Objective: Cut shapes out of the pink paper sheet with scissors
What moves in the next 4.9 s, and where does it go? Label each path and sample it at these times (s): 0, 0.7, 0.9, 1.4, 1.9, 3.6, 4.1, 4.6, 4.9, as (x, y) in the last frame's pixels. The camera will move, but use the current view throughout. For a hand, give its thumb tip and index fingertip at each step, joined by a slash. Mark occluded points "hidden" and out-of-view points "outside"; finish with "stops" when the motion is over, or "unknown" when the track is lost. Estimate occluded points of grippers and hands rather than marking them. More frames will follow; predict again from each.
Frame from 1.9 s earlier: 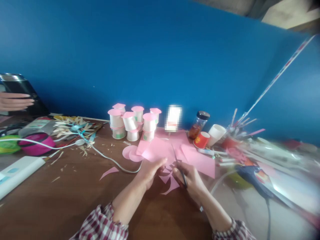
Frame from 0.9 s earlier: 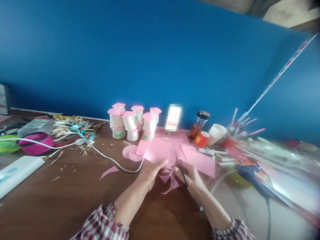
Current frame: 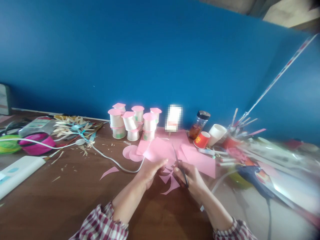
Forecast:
black-handled scissors: (180, 166) (180, 166) (180, 166) (180, 166) (179, 166) (187, 159) (190, 161) (191, 158) (197, 159)
small pink paper sheet: (161, 151) (161, 151) (160, 151) (160, 151) (159, 151) (169, 157) (172, 160) (174, 156) (179, 152)
right hand: (173, 169)/(176, 174) (174, 169)/(176, 174) (173, 169)/(176, 174) (173, 170)/(177, 176) (172, 171)/(177, 177) (179, 165)/(183, 155) (180, 162)/(184, 153) (184, 159)/(187, 152) (189, 157)/(193, 150)

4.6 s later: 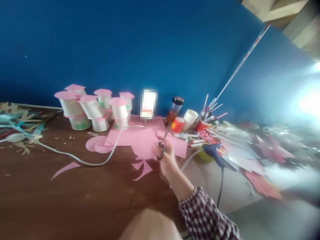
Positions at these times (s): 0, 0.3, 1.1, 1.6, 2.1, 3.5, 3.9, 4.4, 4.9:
black-handled scissors: (163, 143) (168, 143) (158, 146) (148, 151) stops
small pink paper sheet: (146, 143) (150, 138) (134, 136) stops
right hand: (156, 144)/(160, 137) (161, 141)/(166, 135) (150, 146)/(152, 143) (141, 155)/(143, 156) (141, 154)/(142, 158) stops

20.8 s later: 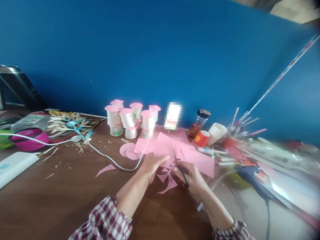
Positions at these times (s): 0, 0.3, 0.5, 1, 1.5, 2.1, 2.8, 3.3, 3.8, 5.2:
right hand: (172, 169)/(176, 175) (172, 169)/(176, 175) (172, 169)/(176, 175) (172, 169)/(176, 176) (169, 166)/(170, 171) (165, 169)/(166, 172) (166, 169)/(170, 173) (167, 169)/(171, 174) (167, 169)/(172, 175) (168, 170)/(174, 175)

